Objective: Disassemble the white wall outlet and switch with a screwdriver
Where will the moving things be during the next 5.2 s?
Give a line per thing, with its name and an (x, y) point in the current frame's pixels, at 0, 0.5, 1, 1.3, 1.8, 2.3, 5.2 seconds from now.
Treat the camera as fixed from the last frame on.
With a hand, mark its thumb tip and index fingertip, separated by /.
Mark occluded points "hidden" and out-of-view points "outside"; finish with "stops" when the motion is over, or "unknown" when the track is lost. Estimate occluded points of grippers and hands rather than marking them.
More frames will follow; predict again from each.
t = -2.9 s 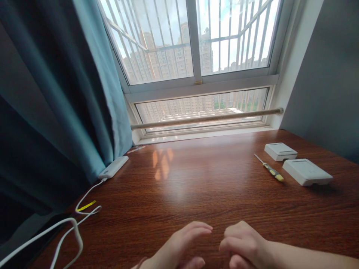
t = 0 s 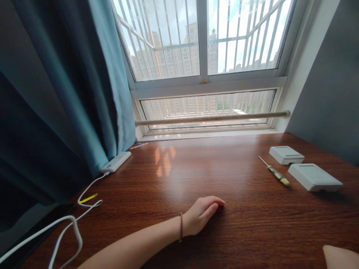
white wall outlet box: (315, 177) (315, 177) (315, 177) (315, 177) (315, 177) (315, 177) (258, 169)
white outlet cover frame: (316, 174) (316, 174) (316, 174) (316, 174) (316, 174) (316, 174) (258, 166)
left hand: (219, 205)/(226, 205) (219, 205)/(226, 206) (220, 208)/(227, 208) (223, 216)/(230, 212) (220, 212)/(228, 211) (221, 216)/(229, 213) (261, 205)/(245, 170)

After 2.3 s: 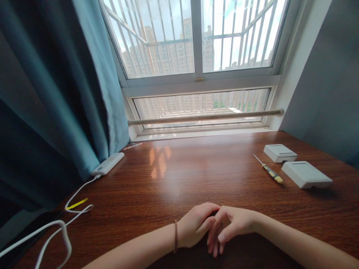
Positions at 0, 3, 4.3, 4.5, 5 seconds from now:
white wall outlet box: (306, 174) (253, 168) (211, 182) stops
white outlet cover frame: (308, 171) (252, 166) (212, 179) stops
left hand: (216, 217)/(225, 213) (256, 204)/(241, 170) (208, 206)/(204, 182) (207, 205)/(200, 180) (208, 205)/(202, 178)

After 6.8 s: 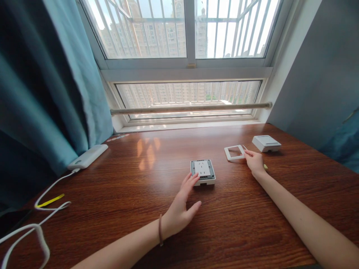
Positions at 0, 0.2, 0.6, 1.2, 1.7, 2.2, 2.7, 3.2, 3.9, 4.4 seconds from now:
yellow and gray screwdriver: (265, 165) (265, 165) (265, 165) (260, 154) (247, 146) hidden (190, 138) (185, 143) (183, 143) hidden
right hand: (243, 152)/(244, 150) (243, 154)/(243, 151) (243, 157)/(241, 156) (258, 154)/(258, 153) (250, 144)/(246, 139) (213, 134)/(209, 137) (203, 152)/(205, 155) (201, 156)/(204, 159) (200, 158)/(202, 159) (203, 156)/(202, 137)

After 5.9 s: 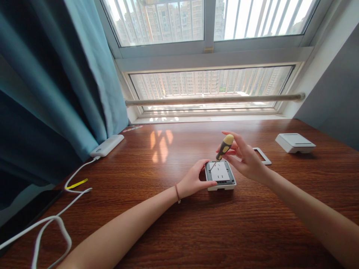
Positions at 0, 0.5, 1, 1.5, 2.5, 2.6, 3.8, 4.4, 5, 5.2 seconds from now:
right hand: (224, 156)/(223, 135) (222, 153)/(228, 135) (225, 151)/(225, 134) (227, 150)/(227, 135) (230, 143)/(231, 131) (231, 143)/(230, 128) (230, 145)/(227, 133) (231, 143)/(230, 130) (230, 144)/(231, 132) (232, 143)/(229, 129)

